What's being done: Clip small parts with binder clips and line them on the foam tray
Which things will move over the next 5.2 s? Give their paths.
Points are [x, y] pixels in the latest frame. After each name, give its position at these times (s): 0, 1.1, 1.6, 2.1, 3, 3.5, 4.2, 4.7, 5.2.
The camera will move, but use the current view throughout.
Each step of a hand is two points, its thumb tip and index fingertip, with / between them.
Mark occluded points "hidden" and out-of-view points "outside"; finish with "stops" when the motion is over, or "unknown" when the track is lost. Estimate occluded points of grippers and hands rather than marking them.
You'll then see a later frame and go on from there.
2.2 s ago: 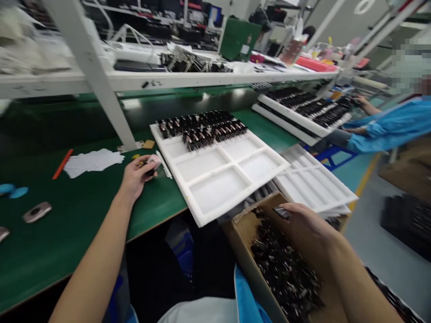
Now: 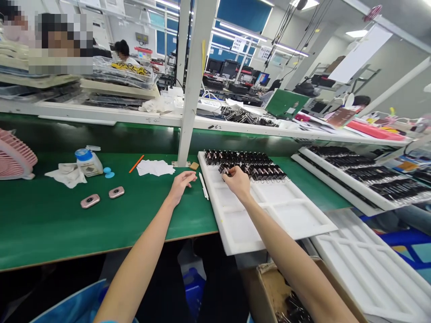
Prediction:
pink oval casing: [116, 192] hidden [128, 192] [199, 179] [194, 177] [197, 179] [197, 184] [187, 166] [187, 169]
black binder clip: hidden hidden hidden hidden [209, 179] [211, 183] [206, 184] [193, 170] [187, 177]
left hand: [195, 174]/[196, 173] [140, 184]/[140, 178] [132, 189]/[126, 189] [206, 181]/[202, 177] [196, 177]/[194, 173] [199, 179]/[198, 175] [204, 185]/[202, 180] [188, 170]/[190, 167] [188, 171]/[191, 169]

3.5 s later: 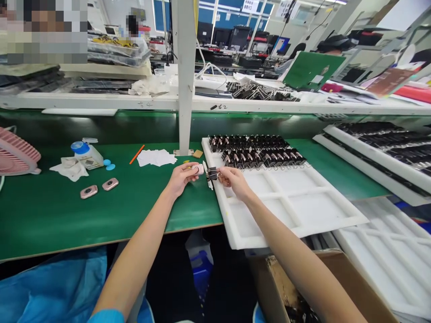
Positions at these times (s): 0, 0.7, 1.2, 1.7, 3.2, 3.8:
pink oval casing: [198, 169] [199, 174] [195, 157] [196, 161] [201, 182] [200, 184]
black binder clip: [212, 173] [207, 174] [194, 159] [187, 167] [193, 184] [194, 185]
left hand: [199, 169]/[198, 165] [204, 175]/[203, 170] [188, 160]/[191, 155] [188, 161]/[192, 158] [205, 184]/[206, 175] [205, 187]/[208, 178]
right hand: [219, 168]/[217, 176] [216, 172]/[210, 175] [415, 242]/[388, 230] [299, 296]/[307, 301] [217, 177]/[214, 182] [215, 178]/[212, 183]

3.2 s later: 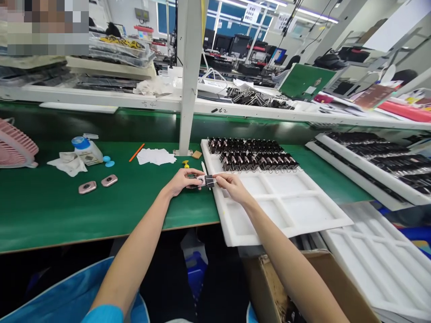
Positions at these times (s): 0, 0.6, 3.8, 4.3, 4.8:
right hand: [216, 177]/[212, 182] [214, 178]/[211, 183] [294, 293]/[295, 281] [308, 287]/[310, 289] [369, 287]/[360, 292]

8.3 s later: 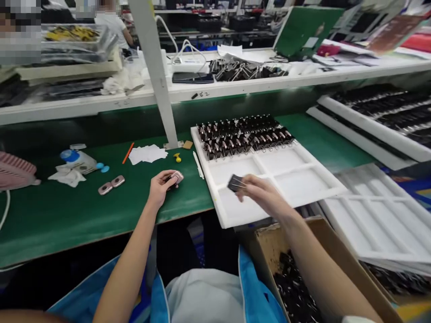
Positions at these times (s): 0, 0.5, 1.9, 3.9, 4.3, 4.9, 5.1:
pink oval casing: [176, 176] [178, 181] [309, 144] [304, 153] stops
black binder clip: [172, 183] [170, 186] [307, 138] [299, 149] stops
black binder clip: [235, 183] [193, 179] [311, 151] [308, 158] stops
pink oval casing: [118, 181] [118, 181] [118, 181] [136, 173] [139, 171] [177, 173] [180, 177]
left hand: [179, 178]/[177, 173] [178, 181]/[179, 177] [174, 174]/[176, 168] [138, 172]/[137, 171] [148, 171]/[145, 168] [177, 174]/[176, 168] [181, 177]/[180, 171]
right hand: [247, 187]/[242, 188] [195, 174]/[191, 176] [308, 150]/[314, 152] unknown

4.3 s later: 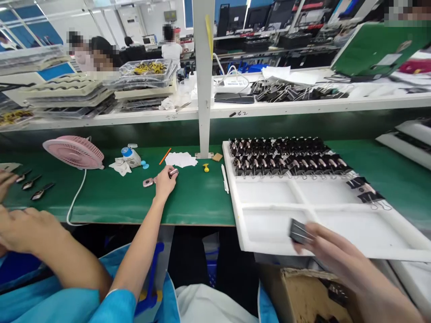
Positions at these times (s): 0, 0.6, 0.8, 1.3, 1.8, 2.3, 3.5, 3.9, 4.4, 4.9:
pink oval casing: [171, 171] [203, 180] [204, 184] [206, 182] [210, 178] [213, 180] [207, 189] [208, 192] [212, 191] [368, 182]
black binder clip: hidden [217, 181] [214, 185] [214, 184] [203, 185] [205, 187] [200, 191] [201, 192] [203, 191] [366, 172]
black binder clip: hidden hidden hidden hidden hidden hidden [221, 190] [216, 192] [219, 190] [370, 192]
left hand: [179, 173]/[177, 170] [205, 181]/[204, 175] [209, 185]/[208, 179] [208, 184]/[207, 177] [208, 178]/[207, 173] [213, 182]/[208, 174] [210, 189]/[212, 185] [213, 192]/[216, 187] [213, 193]/[216, 187] [208, 181]/[209, 175]

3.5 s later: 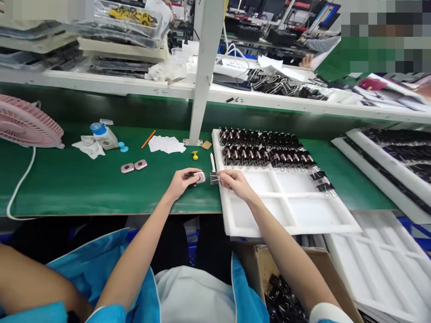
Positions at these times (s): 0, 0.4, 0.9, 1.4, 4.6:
pink oval casing: [199, 178] [201, 181] [202, 180] [329, 174] [314, 180]
black binder clip: [191, 179] [192, 180] [192, 179] [329, 166] [310, 174]
black binder clip: [214, 179] [209, 181] [209, 178] [329, 182] [317, 186]
pink oval casing: [141, 164] [141, 164] [141, 164] [141, 164] [201, 171]
left hand: [201, 177]/[202, 173] [204, 181]/[206, 175] [204, 181]/[205, 176] [199, 169]/[199, 163] [193, 173]/[190, 168]
right hand: [220, 173]/[217, 179] [215, 179]/[210, 180] [208, 182]/[205, 175] [326, 179]/[333, 184] unknown

